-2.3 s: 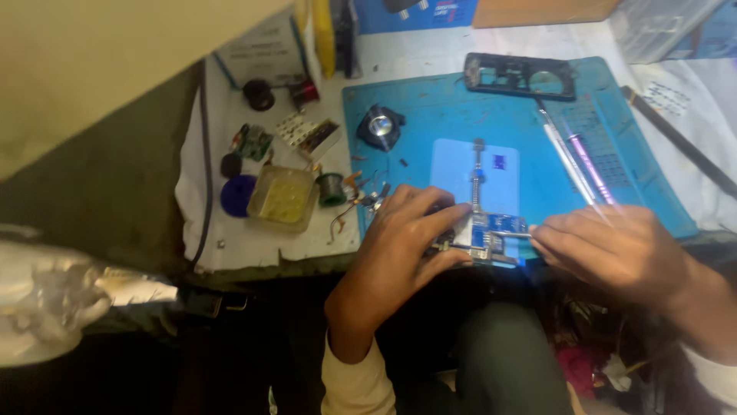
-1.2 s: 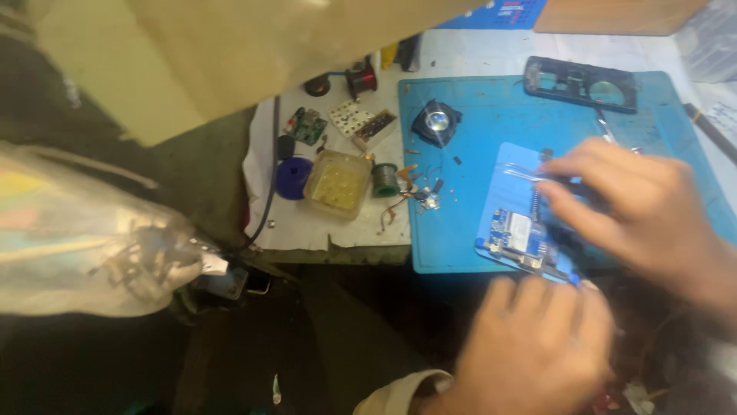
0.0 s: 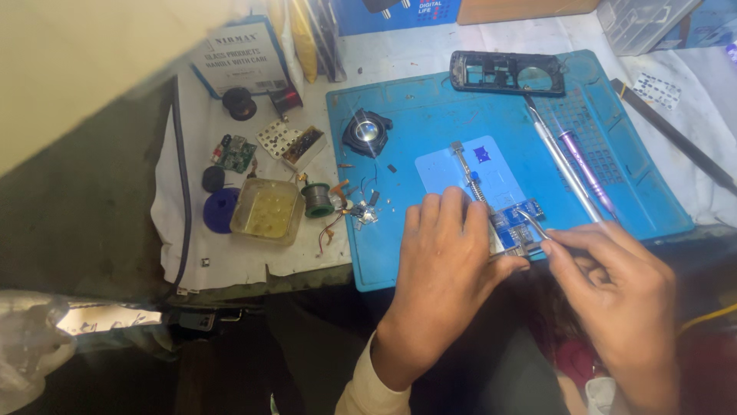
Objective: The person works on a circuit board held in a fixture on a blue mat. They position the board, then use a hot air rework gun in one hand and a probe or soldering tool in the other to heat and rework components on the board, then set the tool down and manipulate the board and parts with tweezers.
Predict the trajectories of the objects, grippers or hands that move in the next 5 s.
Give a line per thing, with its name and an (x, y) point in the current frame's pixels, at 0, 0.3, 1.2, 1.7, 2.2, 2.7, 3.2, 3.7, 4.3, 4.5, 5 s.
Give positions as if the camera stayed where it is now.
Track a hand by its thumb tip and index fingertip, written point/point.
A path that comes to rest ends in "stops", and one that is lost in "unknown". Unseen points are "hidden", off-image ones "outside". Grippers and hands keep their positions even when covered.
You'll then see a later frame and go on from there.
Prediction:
curved metal tweezers: (549, 239) (545, 237) (537, 208) (438, 196) (523, 185) (556, 215) (545, 213) (549, 211) (554, 207) (559, 216) (551, 213)
left hand: (523, 266)/(482, 227) (520, 267)/(483, 227) (507, 259)/(479, 210) (362, 275)/(305, 247) (367, 284)/(310, 240) (479, 266)/(467, 212) (476, 269)/(464, 215) (480, 269)/(464, 209) stops
right hand: (550, 250)/(558, 235) (552, 253)/(557, 236) (576, 213)/(550, 200) (450, 217)/(448, 192) (533, 200)/(529, 174) (577, 234)/(566, 211) (564, 230)/(553, 205) (568, 228)/(557, 207) (569, 224)/(564, 208) (573, 232)/(567, 214) (569, 229)/(565, 214)

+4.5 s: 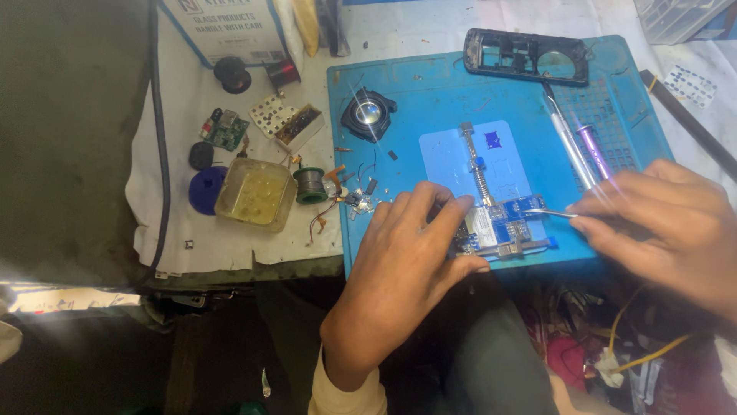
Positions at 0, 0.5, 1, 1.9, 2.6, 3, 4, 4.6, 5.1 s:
light blue fixture with clamped circuit board: (480, 190) (479, 190) (481, 192) (484, 195) (484, 195) (484, 195) (475, 188) (362, 232) (366, 241)
curved metal tweezers: (571, 216) (564, 211) (565, 213) (562, 180) (445, 172) (449, 174) (608, 234) (625, 247) hidden
right hand: (586, 233)/(580, 214) (581, 230)/(578, 214) (581, 229)/(578, 208) (565, 194)/(565, 169) (452, 188)/(453, 165) (465, 186)/(459, 164) (604, 249)/(616, 226) (592, 238)/(601, 226) unknown

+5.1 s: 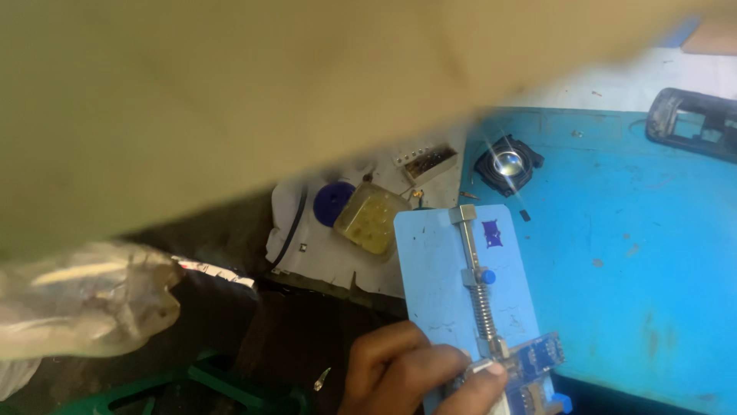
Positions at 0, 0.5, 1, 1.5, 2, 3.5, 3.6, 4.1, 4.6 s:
light blue fixture with clamped circuit board: (477, 314) (513, 295) (575, 392) (593, 292) (609, 263) (608, 259) (617, 262) (615, 267) (612, 282)
curved metal tweezers: hidden hidden hidden outside outside (717, 309) (721, 310) (706, 302) (712, 316)
left hand: (498, 395)/(503, 372) (546, 409)/(528, 336) outside outside/(590, 313) (593, 349)/(580, 264) (591, 327)/(600, 259) (591, 320)/(608, 258) (564, 320)/(603, 262) (576, 347)/(594, 269)

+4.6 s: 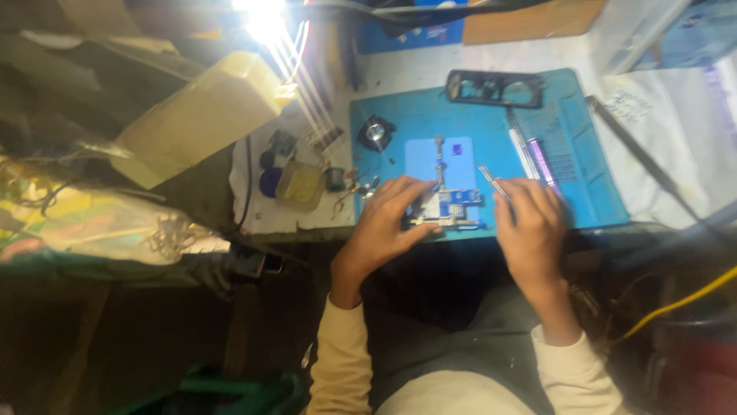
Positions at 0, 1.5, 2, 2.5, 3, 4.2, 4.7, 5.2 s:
left hand: (437, 230)/(434, 181) (431, 242)/(426, 224) (426, 226)/(433, 209) (430, 226)/(431, 217) (423, 229)/(437, 220) (438, 234)/(441, 225) (428, 223)/(437, 212) (430, 230)/(433, 222)
right hand: (498, 199)/(500, 184) (508, 201)/(513, 192) (504, 201)/(505, 191) (502, 203)/(506, 190) (500, 201)/(501, 191) stops

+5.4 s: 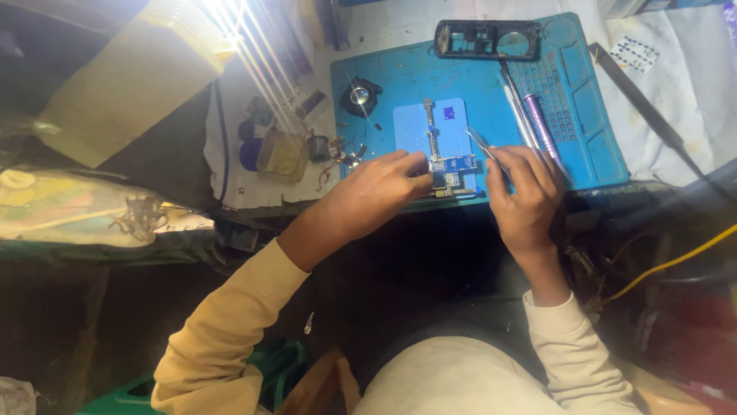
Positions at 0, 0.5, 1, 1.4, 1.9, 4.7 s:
left hand: (418, 195)/(429, 186) (420, 180)/(421, 172) (417, 198)/(423, 181) (409, 207)/(421, 195) (414, 215)/(423, 197) (509, 281)/(514, 263)
right hand: (491, 160)/(494, 152) (487, 160)/(492, 150) (505, 168)/(513, 153) (491, 204)/(495, 193) (475, 197)/(480, 181) unknown

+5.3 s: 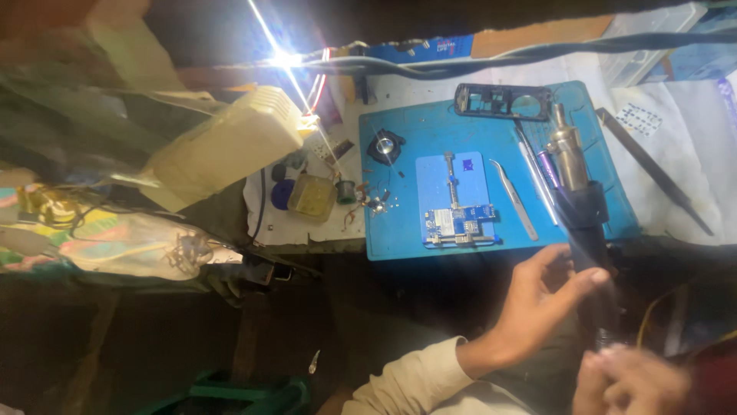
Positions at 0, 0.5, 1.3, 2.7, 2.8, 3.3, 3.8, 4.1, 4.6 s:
black hot air rework gun: (585, 231) (616, 288) (615, 284) (610, 259) (611, 259) (607, 267) (583, 305) (561, 338) (555, 326)
left hand: (601, 278)/(596, 270) (634, 332)/(634, 320) (434, 265)/(409, 226) (445, 256)/(419, 220) (445, 257)/(418, 221) (445, 259)/(416, 225) (505, 366)/(501, 328) (555, 385)/(553, 358) (537, 358)/(540, 350)
right hand: (581, 342)/(601, 343) (659, 344)/(634, 324) outside/(711, 340) outside/(706, 294) outside/(703, 292) outside/(701, 300) outside/(678, 375) outside/(648, 410) outside/(613, 411)

